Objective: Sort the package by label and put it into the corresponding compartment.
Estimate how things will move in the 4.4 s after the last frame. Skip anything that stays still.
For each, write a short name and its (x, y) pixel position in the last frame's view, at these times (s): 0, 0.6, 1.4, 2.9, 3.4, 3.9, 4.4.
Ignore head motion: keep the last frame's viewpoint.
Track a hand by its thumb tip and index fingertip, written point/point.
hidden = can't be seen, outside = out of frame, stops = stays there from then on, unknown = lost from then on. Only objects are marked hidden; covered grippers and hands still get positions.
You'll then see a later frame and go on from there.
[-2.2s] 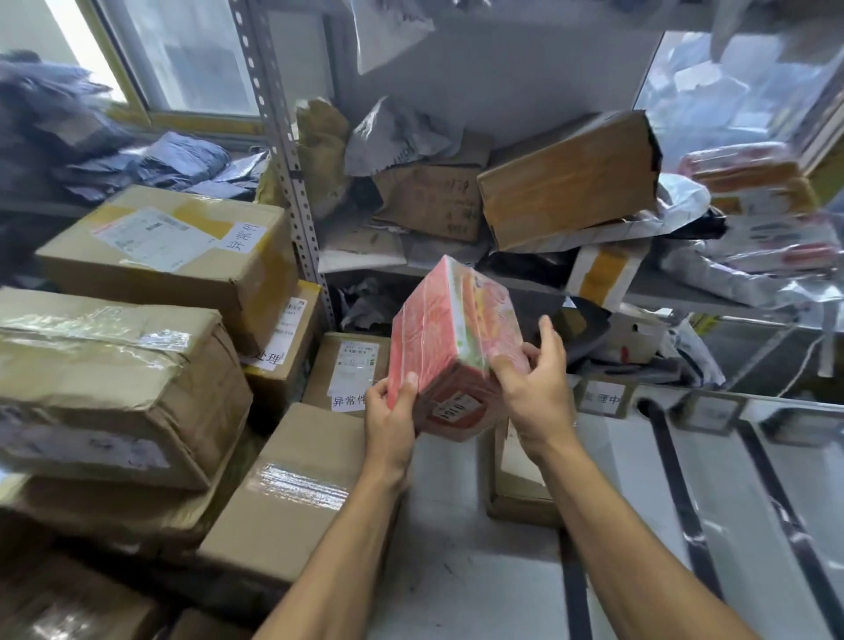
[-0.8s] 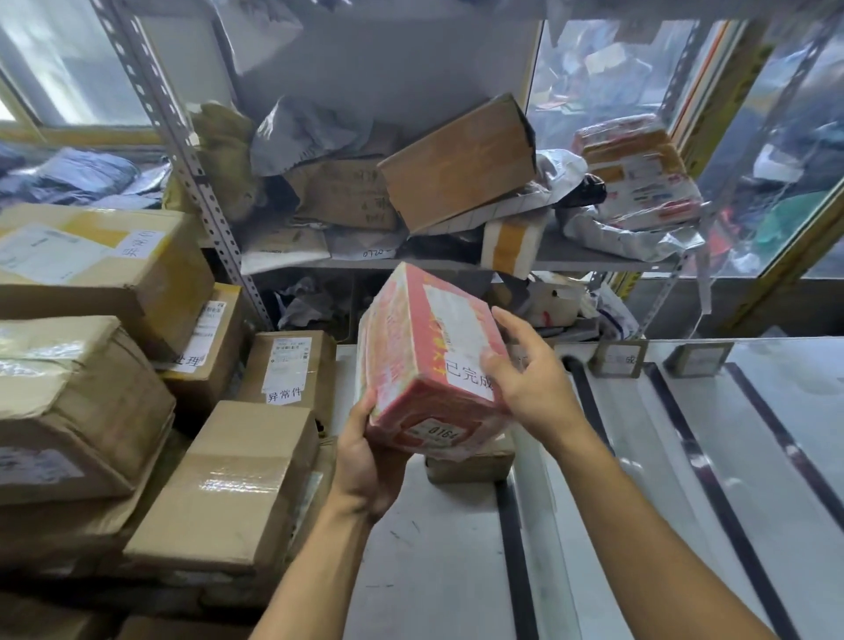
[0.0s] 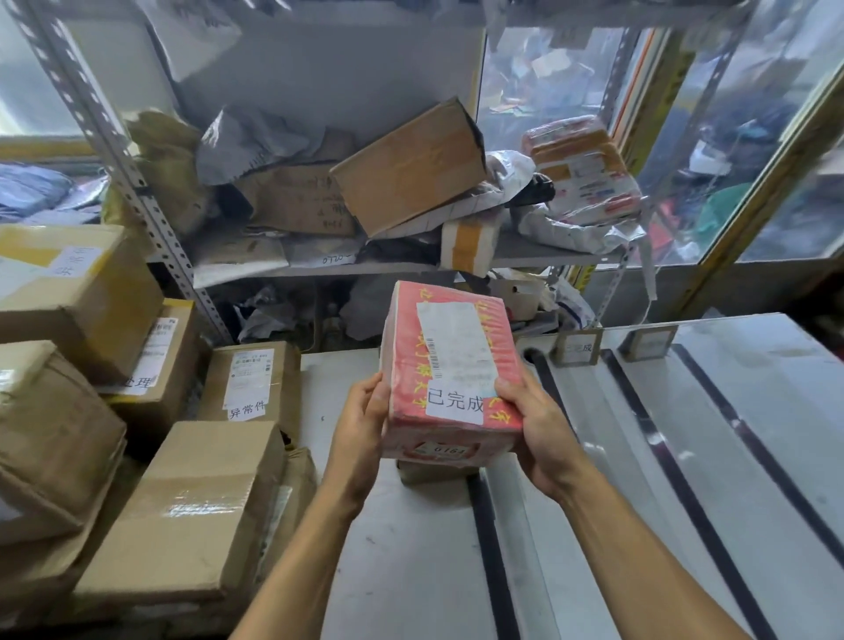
red printed box: (448, 372) (660, 340) (655, 365) (617, 386) (621, 384) (631, 383) (631, 383)
left hand: (393, 374)/(409, 375) (666, 350)/(636, 352) (649, 359)/(655, 365) (621, 390)/(603, 388) (634, 389)/(614, 353) (590, 360)/(567, 337) (396, 430)/(376, 409)
right hand: (492, 379)/(482, 347) (738, 332)/(715, 311) (708, 349)/(692, 334) (658, 383)/(642, 377) (665, 379)/(649, 367) (619, 351)/(608, 325) (420, 437)/(407, 403)

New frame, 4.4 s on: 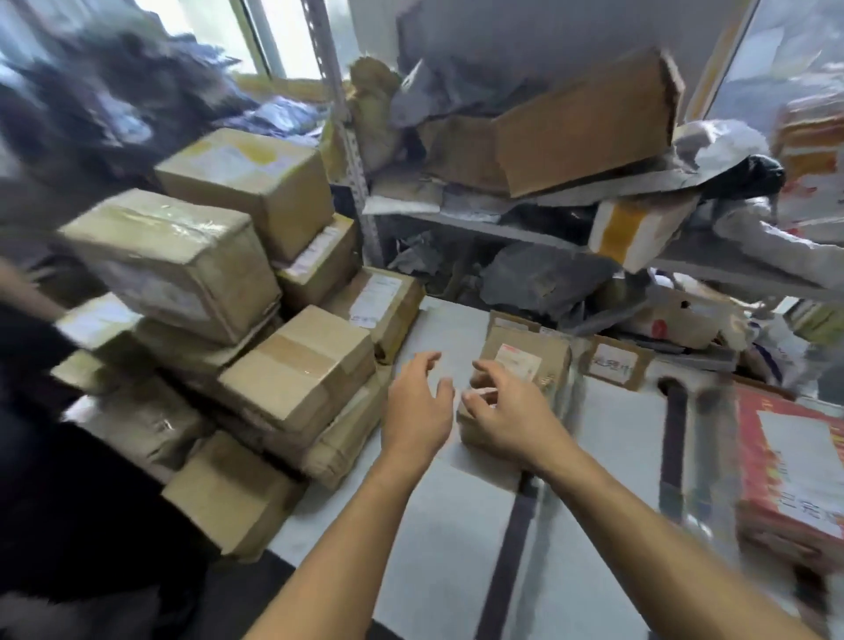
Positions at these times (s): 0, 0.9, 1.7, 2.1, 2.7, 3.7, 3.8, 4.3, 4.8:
brown box with blue-and-white label: (301, 369) (342, 355) (410, 321) (396, 320) (420, 325) (433, 343) (434, 345) (525, 406) (633, 465)
left hand: (444, 374)/(437, 349) (327, 355)/(298, 336) (358, 323)/(403, 331) (329, 333)/(392, 340) (345, 342)/(350, 316) (369, 353)/(378, 353) (379, 360)/(381, 358) (467, 432)/(456, 419) (578, 486)/(550, 471)
right hand: (462, 389)/(467, 358) (351, 348)/(355, 329) (455, 306)/(449, 285) (441, 327)/(453, 322) (456, 332)/(440, 339) (471, 362)/(463, 350) (476, 367)/(467, 354) (579, 437)/(561, 413) (693, 496)/(667, 467)

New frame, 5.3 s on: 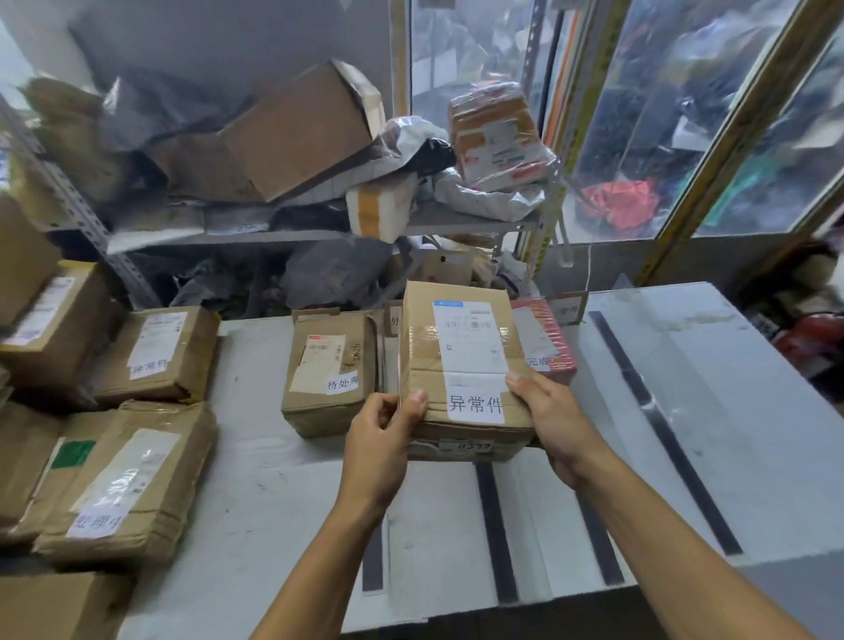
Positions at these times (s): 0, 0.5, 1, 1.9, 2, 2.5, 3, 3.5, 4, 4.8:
brown box with blue-and-white label: (463, 369) (583, 350) (660, 318) (615, 344) (612, 346) (613, 346) (603, 344) stops
flat crumpled brown box: (128, 482) (128, 482) (128, 482) (128, 482) (128, 482) (128, 482) (128, 482) (128, 482) (142, 474) (167, 474)
left hand: (420, 394)/(419, 404) (544, 361)/(535, 373) (645, 320)/(640, 316) (603, 348)/(604, 352) (609, 353)/(609, 357) (624, 362)/(614, 352) (482, 306)/(475, 302) (210, 379)/(206, 375) (69, 500)/(62, 490) (124, 486)/(111, 491)
right hand: (506, 374)/(490, 368) (632, 360)/(609, 353) (701, 316)/(681, 313) (647, 342)/(634, 344) (645, 351)/(636, 353) (646, 348)/(641, 347) (529, 297)/(526, 277) (258, 346)/(268, 328) (156, 464)/(188, 452) (158, 472)/(196, 472)

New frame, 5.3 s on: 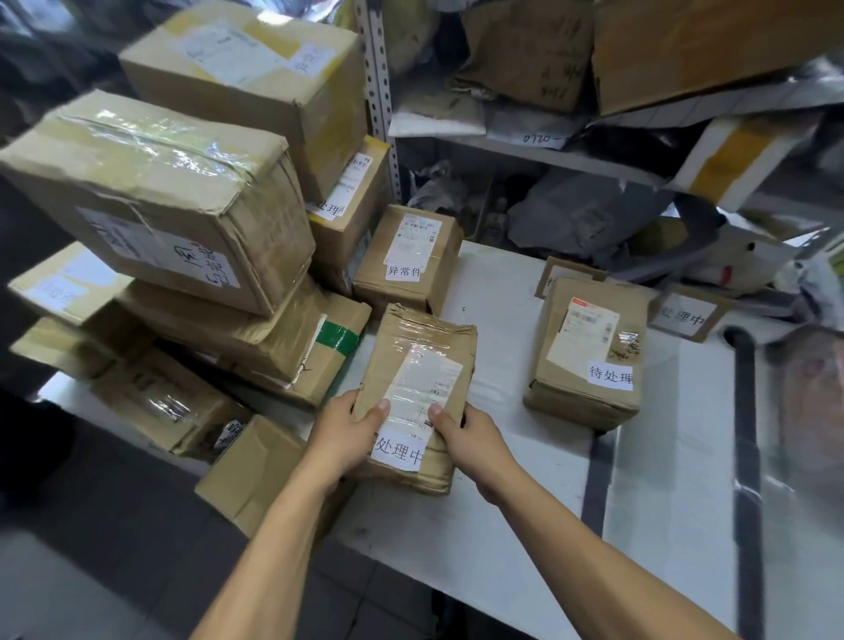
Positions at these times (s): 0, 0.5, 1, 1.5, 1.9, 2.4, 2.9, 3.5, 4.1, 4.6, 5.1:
flat crumpled brown box: (415, 396) (531, 324) (758, 354) (705, 398) (692, 393) (685, 389) (712, 381) stops
large worn taped box with handwritten label: (165, 201) (165, 201) (165, 201) (165, 201) (165, 201) (165, 201) (165, 201) (165, 201) (165, 201) (179, 207) (187, 235)
left hand: (384, 401)/(383, 401) (527, 336)/(519, 348) (801, 351)/(771, 361) (719, 392)/(702, 384) (706, 399)/(680, 383) (702, 404)/(680, 382) (744, 393)/(736, 376) (543, 301)/(526, 280) (97, 235)/(97, 233) (52, 192)/(53, 193) (41, 182)/(52, 190)
right hand: (432, 404)/(431, 401) (596, 337)/(582, 346) outside (791, 400)/(774, 412) (778, 398)/(770, 409) (769, 400)/(772, 408) (794, 392)/(787, 373) (604, 291)/(603, 260) (264, 159)/(306, 133) (246, 160)/(300, 156) (222, 208)/(313, 180)

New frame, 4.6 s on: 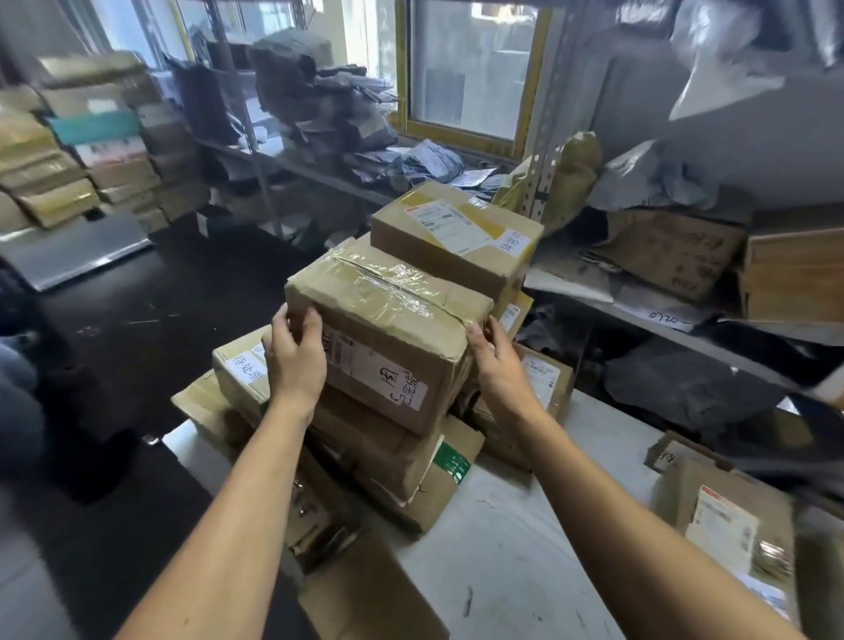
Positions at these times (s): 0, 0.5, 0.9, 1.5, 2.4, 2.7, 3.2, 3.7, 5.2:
large worn taped box with handwritten label: (386, 333) (413, 370) (508, 427) outside outside outside outside outside outside
left hand: (310, 308)/(297, 302) (334, 314)/(322, 311) (425, 329)/(399, 320) outside outside outside outside outside outside
right hand: (473, 320)/(489, 311) (508, 386)/(512, 341) (615, 506)/(676, 387) outside outside outside outside outside outside

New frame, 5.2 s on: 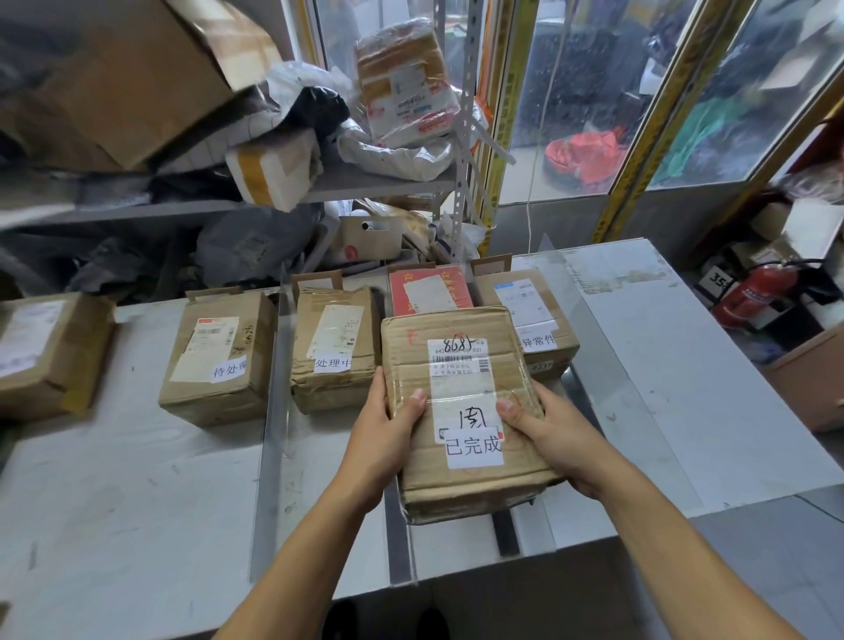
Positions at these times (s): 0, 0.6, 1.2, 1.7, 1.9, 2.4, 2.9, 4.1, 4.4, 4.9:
large worn taped box with handwritten label: (466, 409) (462, 422) (458, 415) (454, 419) (452, 421) (453, 425) (450, 429) (310, 371) stops
brown box with yellow tape: (108, 309) (108, 309) (108, 309) (108, 309) (108, 309) (108, 309) (108, 309) (33, 300) (3, 296) outside
left hand: (425, 392)/(412, 362) (416, 403)/(419, 385) (418, 399)/(397, 403) (414, 406)/(398, 411) (415, 406)/(403, 416) (398, 406)/(386, 402) (350, 379)/(342, 367) (78, 306)/(41, 296) (91, 322)/(35, 302) (78, 340)/(17, 300)
right hand: (495, 398)/(491, 375) (491, 402)/(486, 402) (482, 406)/(496, 408) (474, 412)/(498, 414) (473, 413)/(494, 415) (484, 396)/(502, 377) (455, 360)/(465, 341) (130, 314)/(136, 303) (96, 304)/(109, 299) (94, 317)/(116, 325)

